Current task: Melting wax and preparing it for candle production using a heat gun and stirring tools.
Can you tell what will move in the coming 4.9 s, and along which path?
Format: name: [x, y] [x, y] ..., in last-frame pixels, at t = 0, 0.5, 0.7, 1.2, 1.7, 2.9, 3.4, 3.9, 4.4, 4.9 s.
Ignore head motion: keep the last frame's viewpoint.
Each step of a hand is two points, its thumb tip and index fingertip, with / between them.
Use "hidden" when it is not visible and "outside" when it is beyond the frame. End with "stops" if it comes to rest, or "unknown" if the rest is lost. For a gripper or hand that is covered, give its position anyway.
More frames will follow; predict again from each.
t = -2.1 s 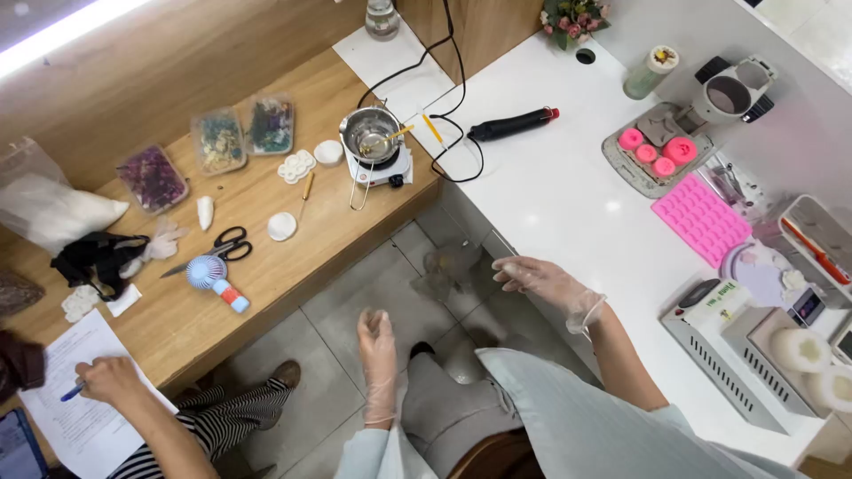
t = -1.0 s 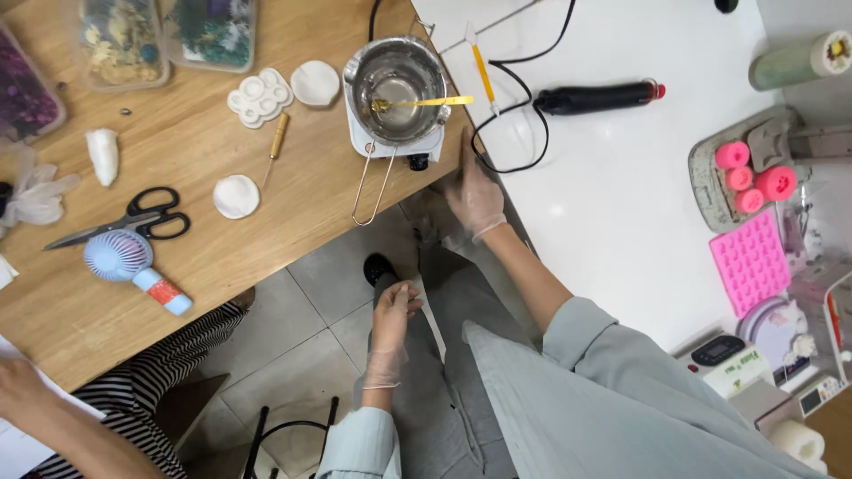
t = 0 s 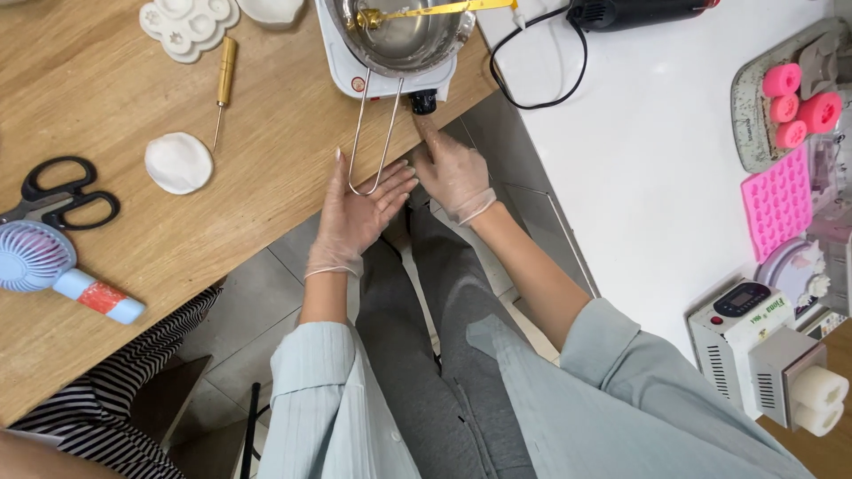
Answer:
left hand: [335, 154]/[402, 164] [324, 156]/[399, 165] [323, 159]/[394, 166] [320, 160]/[388, 163] [310, 178]/[375, 181] [306, 178]/[367, 178] [310, 178]/[365, 175] [311, 181]/[370, 187] [281, 187]/[353, 169] [277, 190]/[369, 187]
right hand: [419, 153]/[418, 115] [409, 174]/[379, 127] [411, 189]/[372, 148] [415, 183]/[375, 153] [367, 169]/[387, 105] [381, 200]/[368, 141] [360, 213]/[352, 199] [333, 179]/[327, 107] [361, 244]/[333, 205] [362, 273]/[347, 247]

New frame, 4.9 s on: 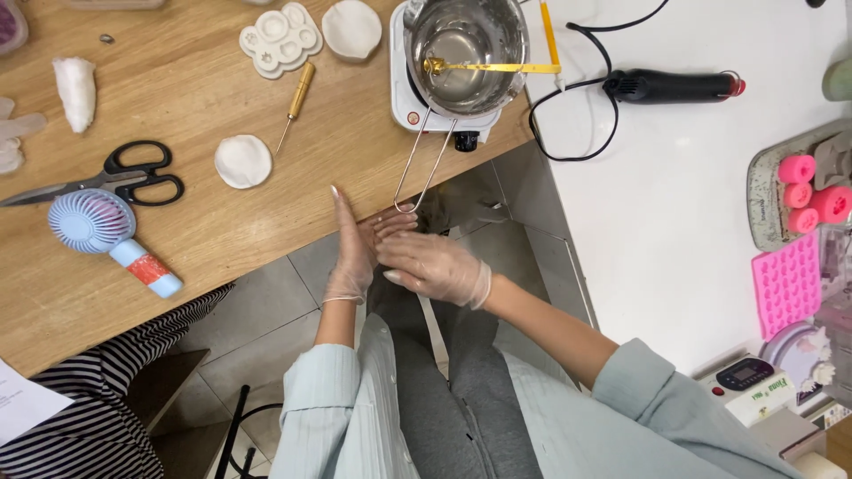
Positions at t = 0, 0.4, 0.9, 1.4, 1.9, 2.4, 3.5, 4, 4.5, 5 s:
black heat gun with red nozzle: [674, 87] [674, 87] [674, 87] [674, 87] [674, 87] [674, 87] [674, 87] [674, 87] [641, 103] [706, 100]
left hand: [328, 193]/[405, 205] [342, 200]/[405, 213] [411, 175]/[408, 186] [422, 202]/[427, 208] [422, 216]/[424, 215] [299, 216]/[376, 209] [385, 24]/[483, 63] [306, 63]/[394, 71] [333, 139]/[377, 140] [521, 130]/[511, 95]
right hand: [389, 280]/[381, 254] [449, 308]/[444, 296] [536, 150]/[549, 115] [469, 165]/[469, 154] [443, 176]/[446, 163] [520, 209]/[512, 195] [479, 148]/[455, 61] [633, 75]/[639, 59] [602, 113]/[611, 77] [686, 60]/[713, 43]

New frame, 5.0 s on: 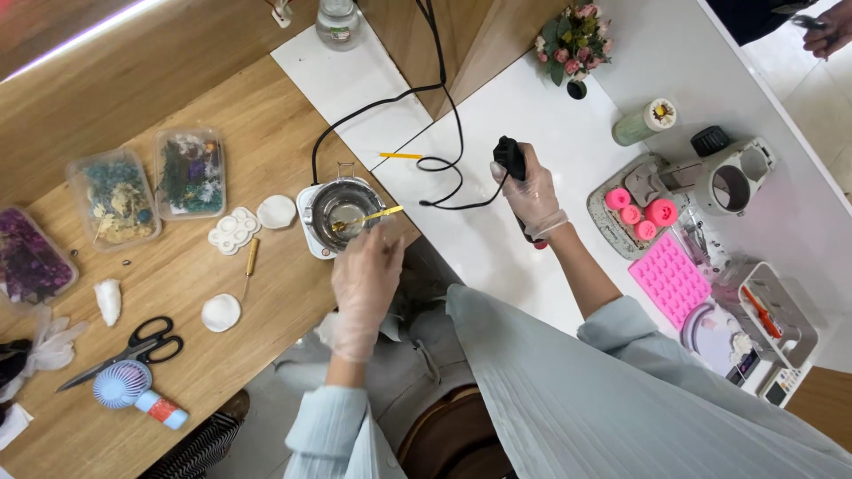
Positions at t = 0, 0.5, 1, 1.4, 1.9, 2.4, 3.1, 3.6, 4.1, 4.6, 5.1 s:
black heat gun with red nozzle: [519, 186] [557, 160] [483, 214] [430, 190] [434, 132] [410, 158] [412, 160] [401, 175] [388, 184] [385, 189] [384, 190]
gold stirring spoon: [369, 217] [369, 217] [369, 217] [369, 217] [369, 217] [369, 217] [359, 222] [344, 239] [339, 250] stops
left hand: [400, 241]/[389, 222] [491, 223]/[452, 176] [524, 25]/outside [661, 170]/[667, 159] [599, 273]/[598, 271] [325, 297]/[298, 284] [398, 228]/[393, 202] [379, 255]/[372, 242] [355, 279]/[349, 265] stops
right hand: [493, 169]/[507, 155] [573, 140]/[580, 120] [466, 198]/[474, 172] [480, 140]/[458, 133] [496, 57]/[477, 78] [438, 117]/[442, 123] [444, 123]/[425, 127] [430, 142]/[413, 158] [411, 160]/[402, 173] [406, 165]/[397, 176] [405, 165]/[398, 178]

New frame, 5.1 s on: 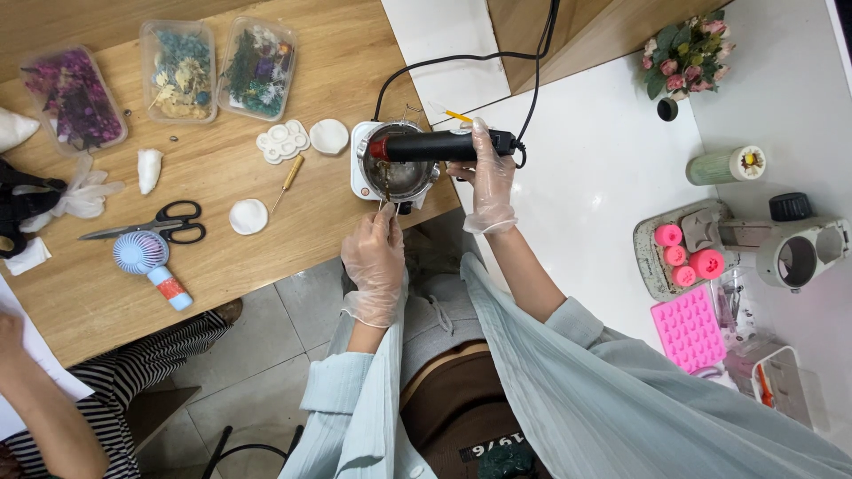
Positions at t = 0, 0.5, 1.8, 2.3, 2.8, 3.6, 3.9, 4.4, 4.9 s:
right hand: [478, 124]/[463, 137] [479, 125]/[462, 139] [476, 128]/[463, 136] [473, 144]/[472, 133] [458, 147]/[463, 135] [459, 149]/[464, 134] [455, 151]/[464, 134] [452, 168]/[465, 147] [445, 172]/[459, 150]

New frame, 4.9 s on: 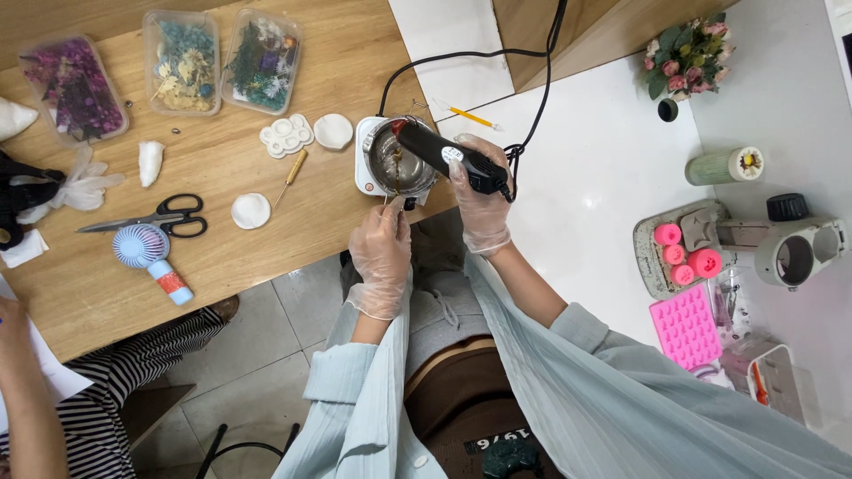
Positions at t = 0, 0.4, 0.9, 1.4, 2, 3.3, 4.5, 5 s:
black heat gun with red nozzle: [449, 154] [447, 156] [447, 157] [447, 157] [446, 157] [502, 120] [475, 44] [480, 38]
steel melting pot with wire handle: [402, 157] [402, 157] [402, 157] [402, 157] [402, 157] [402, 157] [402, 157] [422, 161]
gold stirring spoon: [397, 176] [395, 175] [397, 176] [397, 174] [397, 175] [386, 161] [407, 168] [407, 168]
left hand: [400, 216]/[399, 201] [400, 216]/[399, 200] [398, 218]/[398, 199] [400, 215]/[396, 201] [399, 215]/[398, 197] [379, 184]/[377, 165] [387, 189]/[343, 160] [407, 227]/[384, 219]
right hand: [451, 165]/[466, 143] [449, 167]/[466, 143] [449, 169]/[464, 144] [449, 168]/[464, 144] [447, 169]/[462, 146] [528, 96]/[526, 92] outside outside

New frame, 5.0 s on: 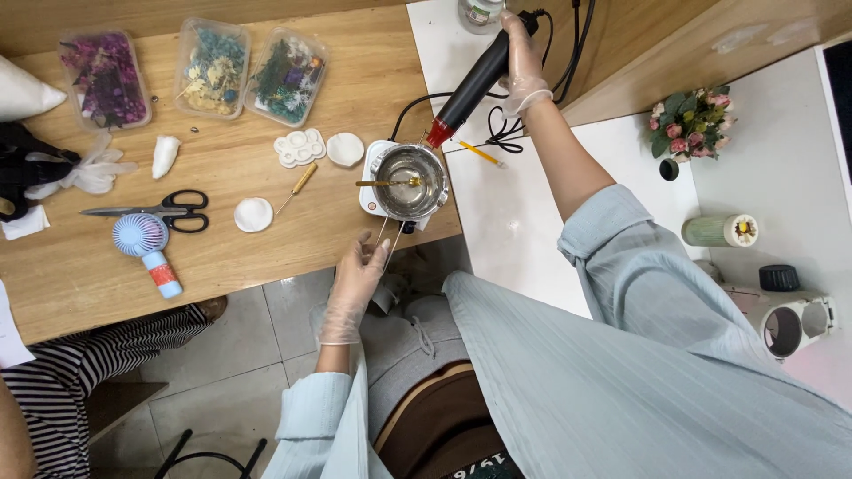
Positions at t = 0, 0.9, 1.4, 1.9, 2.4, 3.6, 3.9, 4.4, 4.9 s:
left hand: [386, 243]/[367, 234] [346, 255]/[323, 241] [421, 443]/[368, 418] unknown
right hand: [506, 16]/[499, 33] [510, 8]/[502, 22] [508, 11]/[500, 24] [511, 18]/[501, 30] [523, 18]/[513, 34] [521, 25]/[509, 37] [522, 27]/[514, 38] [520, 28]/[513, 34] [511, 15]/[503, 21]

